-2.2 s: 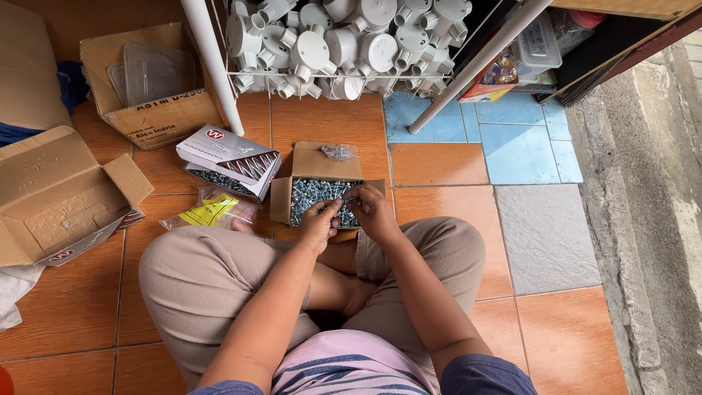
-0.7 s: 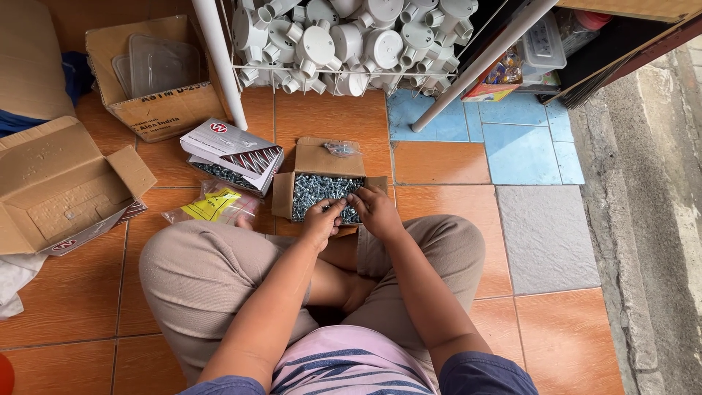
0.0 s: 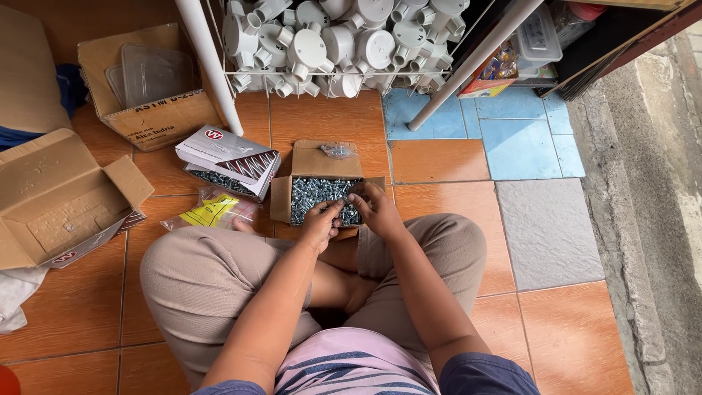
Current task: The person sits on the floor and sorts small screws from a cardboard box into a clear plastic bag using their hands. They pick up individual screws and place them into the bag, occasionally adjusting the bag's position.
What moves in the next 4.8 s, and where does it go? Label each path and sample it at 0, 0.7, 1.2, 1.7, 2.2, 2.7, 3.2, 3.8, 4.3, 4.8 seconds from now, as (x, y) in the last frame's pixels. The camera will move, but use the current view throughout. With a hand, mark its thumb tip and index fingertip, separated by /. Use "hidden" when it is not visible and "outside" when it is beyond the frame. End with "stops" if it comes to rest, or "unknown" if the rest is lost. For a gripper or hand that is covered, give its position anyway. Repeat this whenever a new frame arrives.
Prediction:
right hand: (350, 195)/(351, 191) (349, 204)/(349, 198) (350, 205)/(349, 194) (348, 206)/(347, 194) (346, 193)/(344, 189) (343, 200)/(349, 188) (352, 194)/(351, 192) (358, 182)/(358, 177) (357, 156)/(357, 151) (354, 155)/(354, 150)

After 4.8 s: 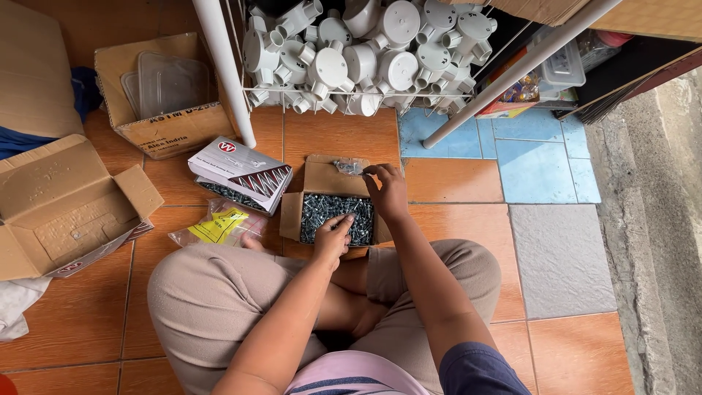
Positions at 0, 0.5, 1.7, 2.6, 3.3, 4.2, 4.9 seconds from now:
handful of small silver screws: (341, 227) (341, 227) (335, 229) (369, 233) (341, 219) stops
left hand: (352, 217)/(351, 217) (353, 218)/(351, 218) (324, 206)/(344, 206) (365, 209)/(375, 221) (350, 206)/(351, 207) stops
right hand: (366, 175)/(366, 170) (365, 175)/(363, 168) (364, 212)/(363, 210) (381, 215)/(379, 202) (358, 202)/(355, 205) stops

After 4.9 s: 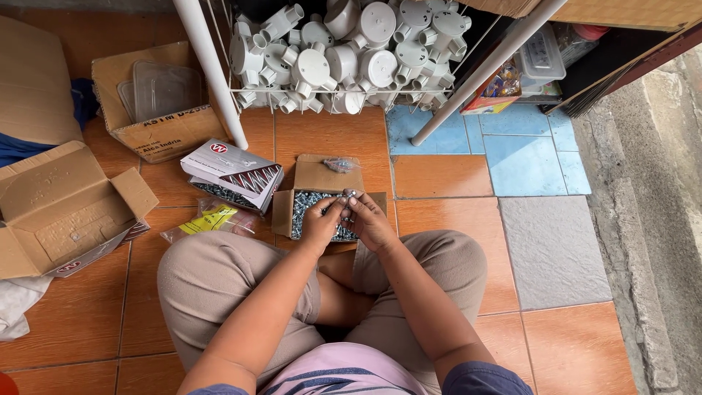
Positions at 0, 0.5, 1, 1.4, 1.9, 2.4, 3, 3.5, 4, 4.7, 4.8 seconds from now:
right hand: (349, 199)/(348, 196) (351, 199)/(347, 194) (351, 198)/(346, 195) (347, 200)/(345, 192) (350, 199)/(349, 196) (350, 205)/(351, 201) (350, 209)/(351, 195) (349, 205)/(347, 196) (349, 202)/(348, 195) (356, 164)/(357, 156) (355, 164)/(354, 157)

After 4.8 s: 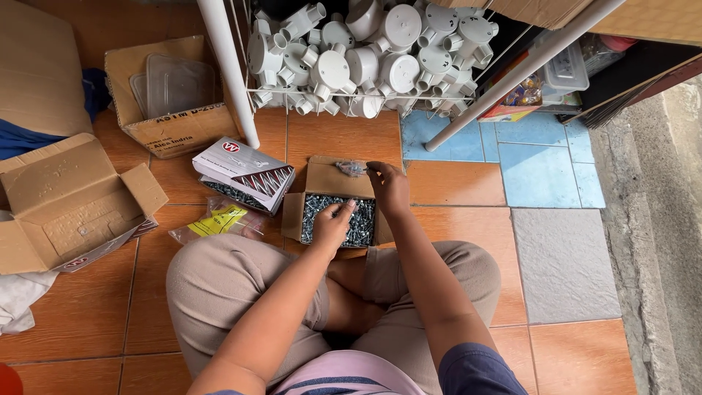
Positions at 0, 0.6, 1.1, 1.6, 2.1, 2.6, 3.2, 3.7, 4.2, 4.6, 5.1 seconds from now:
handful of small silver screws: (339, 216) (340, 218) (338, 219) (337, 217) (338, 224) (350, 229) (351, 231) (351, 232) (349, 230) stops
left hand: (352, 203)/(354, 209) (355, 203)/(357, 209) (330, 189)/(350, 199) (323, 186)/(351, 189) (337, 197)/(346, 201) (364, 215)/(362, 211) (369, 220)/(368, 220) (366, 219)/(364, 222) (363, 217)/(363, 218) stops
right hand: (370, 172)/(369, 165) (364, 178)/(364, 173) (373, 179)/(370, 166) (350, 232)/(354, 215) (361, 224)/(365, 222) (371, 214)/(370, 220) (376, 215)/(370, 212) (369, 217)/(366, 216) (370, 216)/(366, 213) (369, 214)/(362, 210) (366, 212)/(363, 211)

